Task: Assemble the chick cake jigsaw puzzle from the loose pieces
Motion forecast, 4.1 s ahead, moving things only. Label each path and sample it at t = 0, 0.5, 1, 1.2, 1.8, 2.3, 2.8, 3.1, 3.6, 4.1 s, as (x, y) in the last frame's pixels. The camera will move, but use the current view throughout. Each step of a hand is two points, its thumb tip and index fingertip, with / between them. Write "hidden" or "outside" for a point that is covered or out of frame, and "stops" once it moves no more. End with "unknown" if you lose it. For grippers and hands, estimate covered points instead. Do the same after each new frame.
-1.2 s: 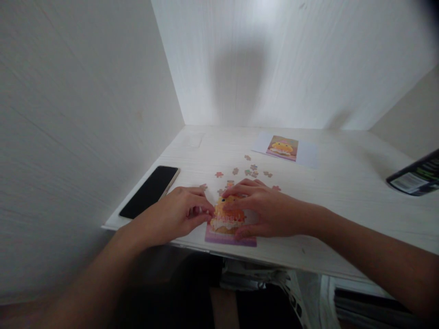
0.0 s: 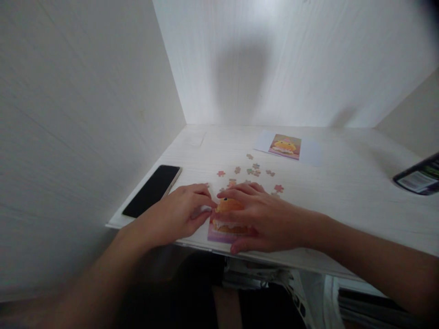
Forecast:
orange-pink jigsaw piece: (213, 211) (215, 204) (216, 197) (192, 195) stops
yellow-orange jigsaw piece: hidden hidden hidden hidden (258, 188) (258, 188) (259, 183) (256, 171) (233, 185) (218, 205)
left hand: (208, 212)/(218, 216) (211, 206)/(220, 205) (213, 199)/(215, 194) (196, 192)/(195, 187) (190, 180)/(195, 177) (217, 177)/(226, 174) (230, 173)/(240, 169) (247, 180)/(247, 172) (229, 188)/(232, 188) (215, 207)/(222, 211)
right hand: (233, 253)/(217, 222) (232, 254)/(214, 225) (233, 254)/(215, 225) (235, 229)/(221, 210) (263, 155)/(263, 162) (264, 171)/(258, 171) (266, 186)/(253, 184) (259, 177)/(257, 176) (244, 182)/(247, 183) (237, 233)/(229, 220)

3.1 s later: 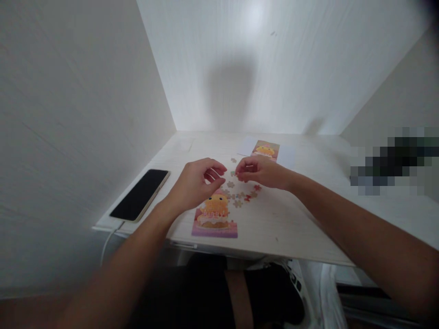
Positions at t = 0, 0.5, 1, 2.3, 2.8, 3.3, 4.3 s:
yellow-orange jigsaw piece: (237, 174) (215, 186) (202, 204) hidden hidden hidden hidden
left hand: (226, 180)/(226, 174) (211, 188)/(213, 188) (199, 206)/(205, 210) (206, 212)/(219, 212) unknown
right hand: (239, 179)/(237, 178) (223, 182)/(228, 184) (217, 227)/(211, 217) (221, 200)/(215, 197) (237, 171)/(238, 175) (242, 168)/(245, 172) (243, 170)/(257, 174)

